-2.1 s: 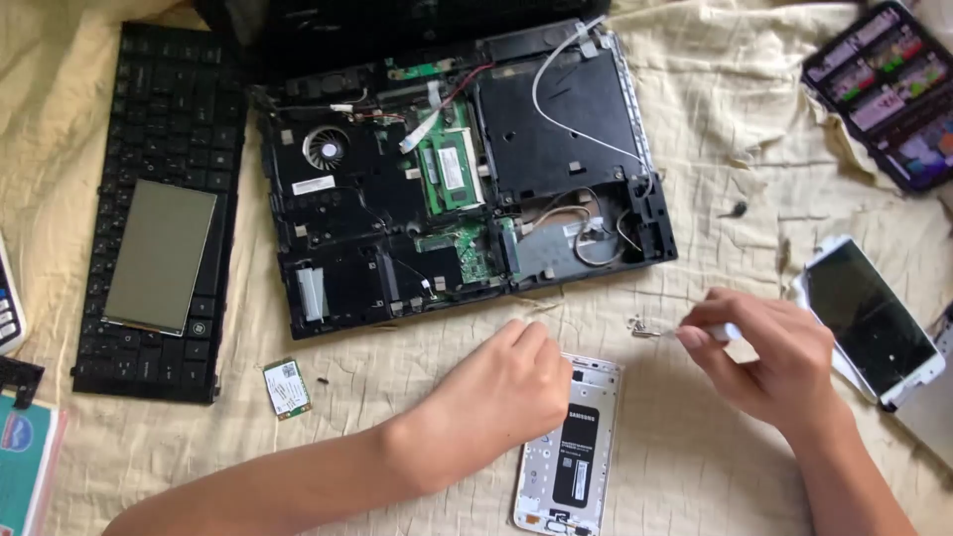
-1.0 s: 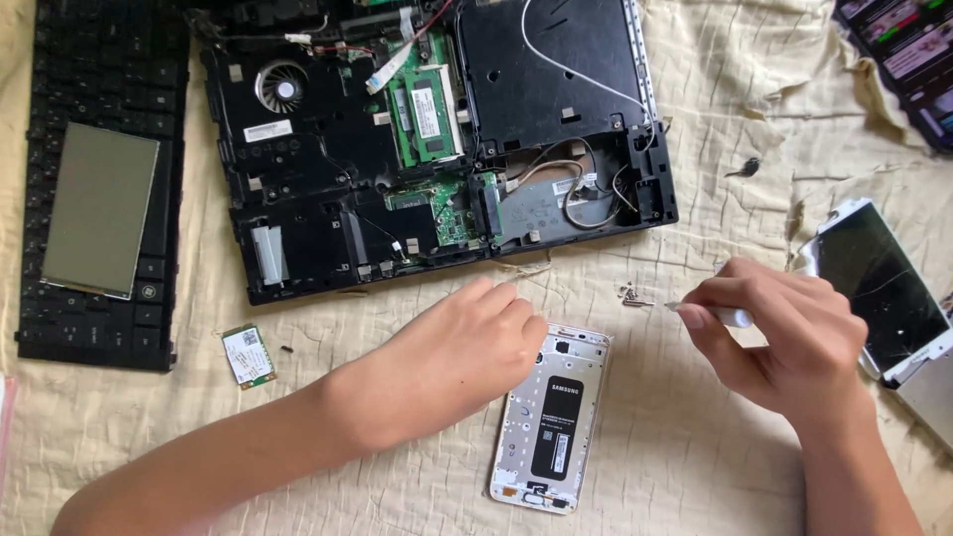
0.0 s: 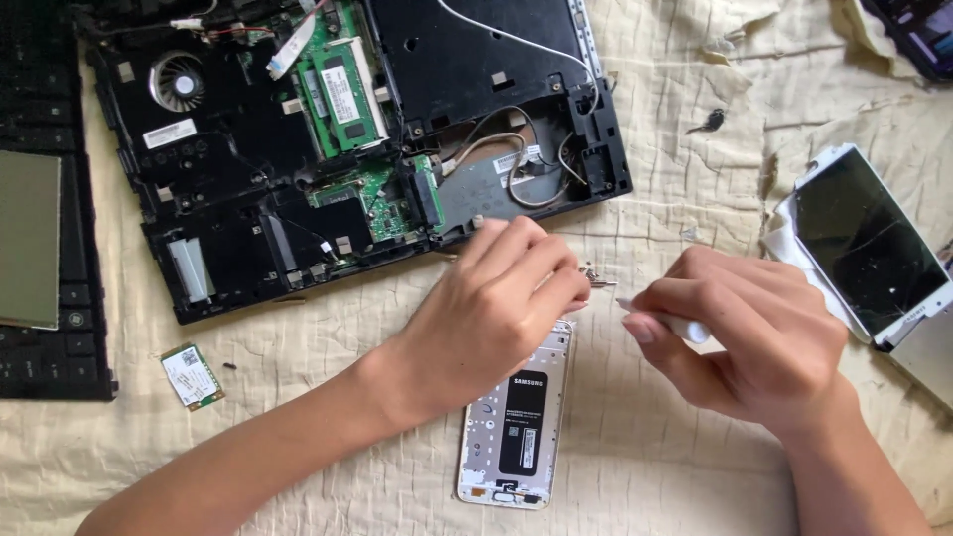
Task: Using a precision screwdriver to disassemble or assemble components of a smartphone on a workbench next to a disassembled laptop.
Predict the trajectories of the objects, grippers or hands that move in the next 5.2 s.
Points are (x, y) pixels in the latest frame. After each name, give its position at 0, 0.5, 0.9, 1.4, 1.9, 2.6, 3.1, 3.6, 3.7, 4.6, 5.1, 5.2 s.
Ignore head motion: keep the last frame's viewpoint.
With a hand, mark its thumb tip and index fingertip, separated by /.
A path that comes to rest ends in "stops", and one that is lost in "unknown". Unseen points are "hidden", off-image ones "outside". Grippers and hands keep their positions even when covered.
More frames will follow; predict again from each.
left hand: (572, 279)/(570, 293) (540, 311)/(547, 300) (527, 312)/(542, 304) (513, 310)/(535, 312) (506, 307)/(531, 312) (526, 320)/(530, 315) (522, 322)/(536, 311) (523, 320)/(536, 309) (523, 313)/(537, 310) (525, 309)/(532, 314) (520, 306)/(536, 312) (510, 304)/(537, 312)
right hand: (633, 306)/(651, 309) (558, 360)/(601, 371) (532, 354)/(565, 368) (528, 342)/(560, 356) (513, 360)/(558, 383) (523, 347)/(538, 354) (521, 349)/(548, 373) (526, 348)/(550, 372) (524, 349)/(547, 367) (526, 348)/(499, 320) (549, 369)/(502, 346) (519, 373)/(508, 340)

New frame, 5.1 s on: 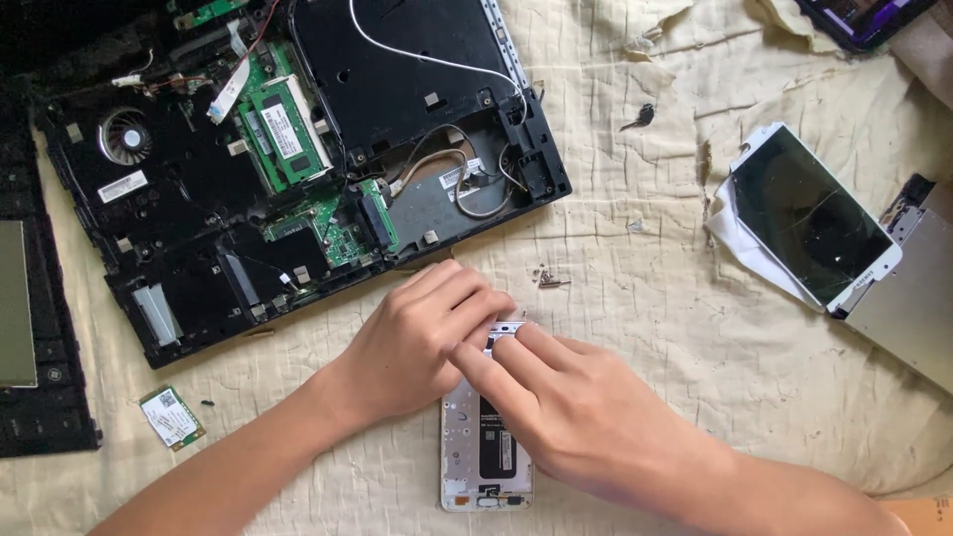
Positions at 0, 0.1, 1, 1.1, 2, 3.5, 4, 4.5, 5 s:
right hand: (515, 371)/(468, 354) (487, 379)/(473, 347) (477, 399)/(497, 366) (478, 389)/(502, 373) (504, 372)/(498, 360) (502, 369)/(497, 360) (500, 373)/(503, 366) (506, 376)/(508, 381) (498, 365)/(522, 388)

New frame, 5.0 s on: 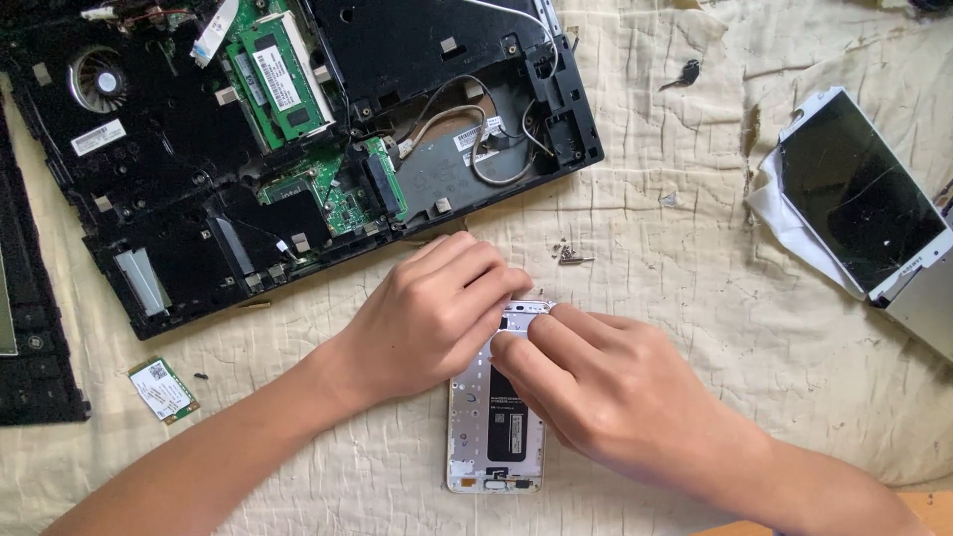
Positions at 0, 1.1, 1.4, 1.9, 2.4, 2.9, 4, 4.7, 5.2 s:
right hand: (514, 347)/(539, 372) (541, 344)/(499, 344) (537, 344)/(497, 345) (536, 345)/(503, 350) (533, 346)/(501, 352) (533, 350)/(495, 351) (510, 368)/(506, 360) (489, 372)/(513, 347) (529, 353)/(506, 350)

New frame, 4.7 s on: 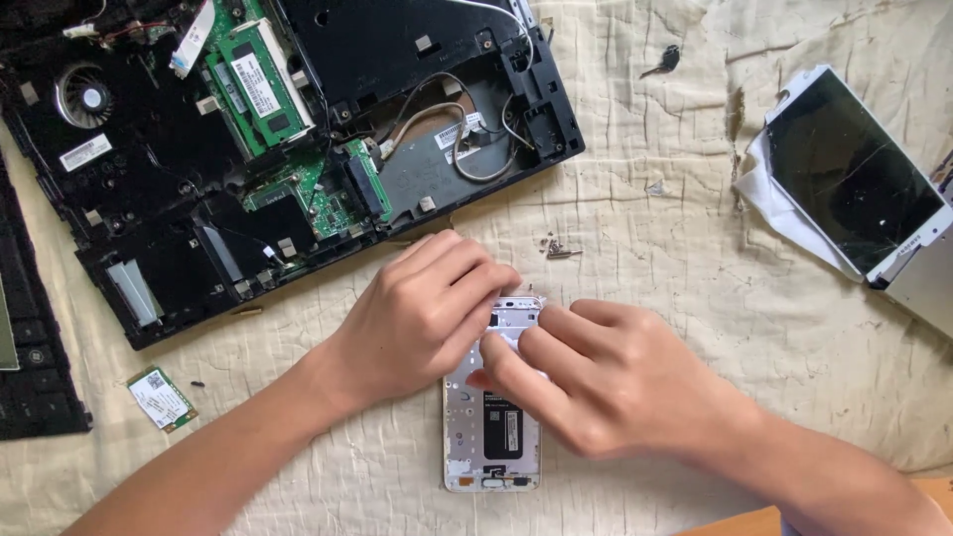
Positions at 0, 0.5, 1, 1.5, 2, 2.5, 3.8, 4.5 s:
white precision screwdriver: hidden hidden hidden hidden hidden hidden (596, 302) (630, 248)
left hand: (495, 289)/(508, 287) (494, 286)/(508, 287) (495, 284)/(506, 287) (499, 286)/(509, 285) (499, 287)/(510, 286) (499, 289)/(510, 290) (514, 334)/(514, 326) (495, 307)/(499, 322)
right hand: (477, 371)/(500, 345) (516, 350)/(494, 348) (506, 359)/(500, 350) (503, 353)/(519, 353) (521, 352)/(515, 345) (497, 360)/(535, 346) (556, 323)/(560, 294) (592, 255)/(611, 232)

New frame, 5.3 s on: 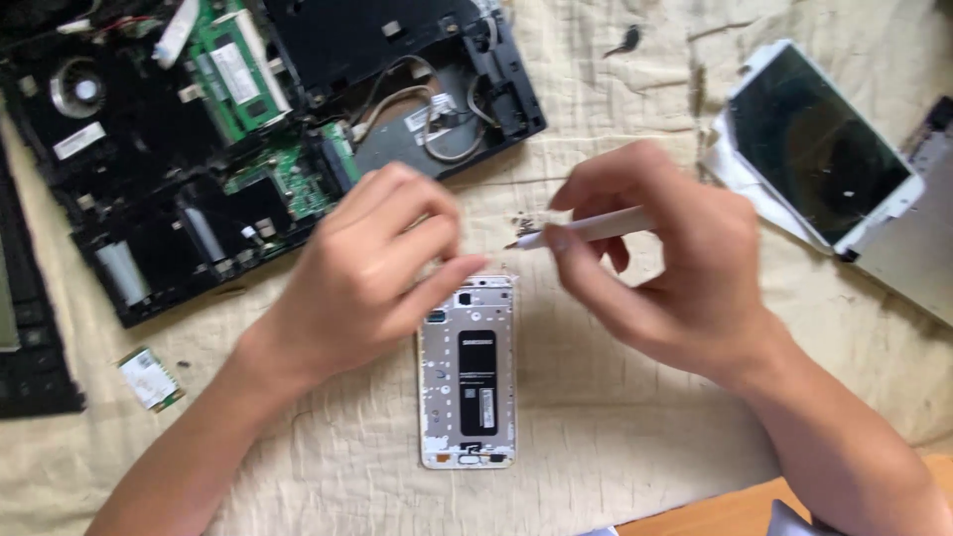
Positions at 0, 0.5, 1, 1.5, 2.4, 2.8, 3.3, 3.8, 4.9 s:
left hand: (490, 263)/(452, 258) (398, 344)/(409, 303) (391, 332)/(410, 306) (393, 333)/(411, 306) (382, 340)/(403, 310) (388, 334)/(407, 304) (380, 337)/(408, 310) (386, 340)/(411, 308) (391, 329)/(408, 308)
right hand: (550, 224)/(569, 212) (420, 349)/(409, 336) (413, 360)/(403, 348) (413, 372)/(406, 360) (379, 393)/(351, 372) (390, 370)/(378, 366) (415, 361)/(402, 371) (427, 355)/(409, 354) (413, 361)/(397, 369)

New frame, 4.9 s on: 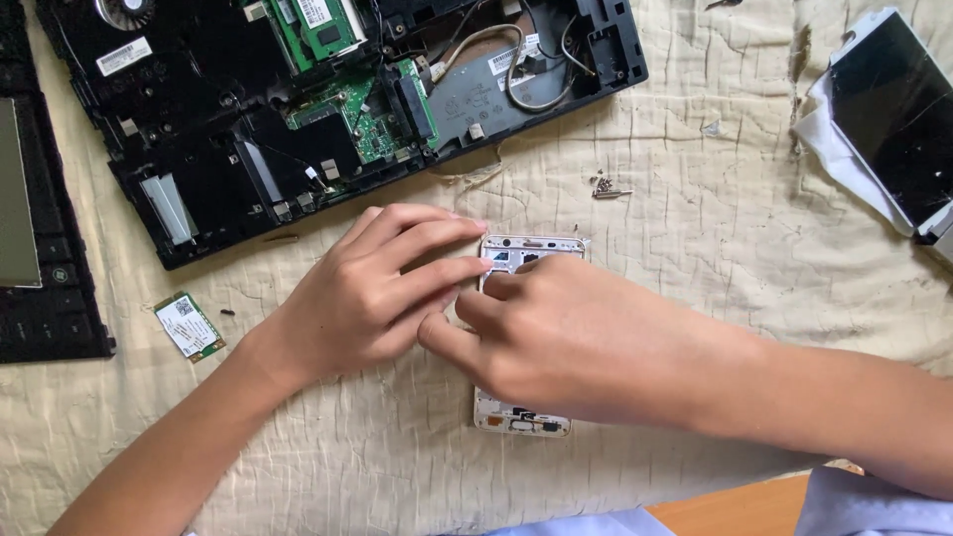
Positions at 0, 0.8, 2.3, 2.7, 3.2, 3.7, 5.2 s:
right hand: (485, 320)/(469, 326) (460, 367)/(447, 349) (470, 336)/(467, 350) (463, 344)/(463, 359) (467, 328)/(480, 341) (472, 340)/(475, 353) (495, 337)/(468, 325)

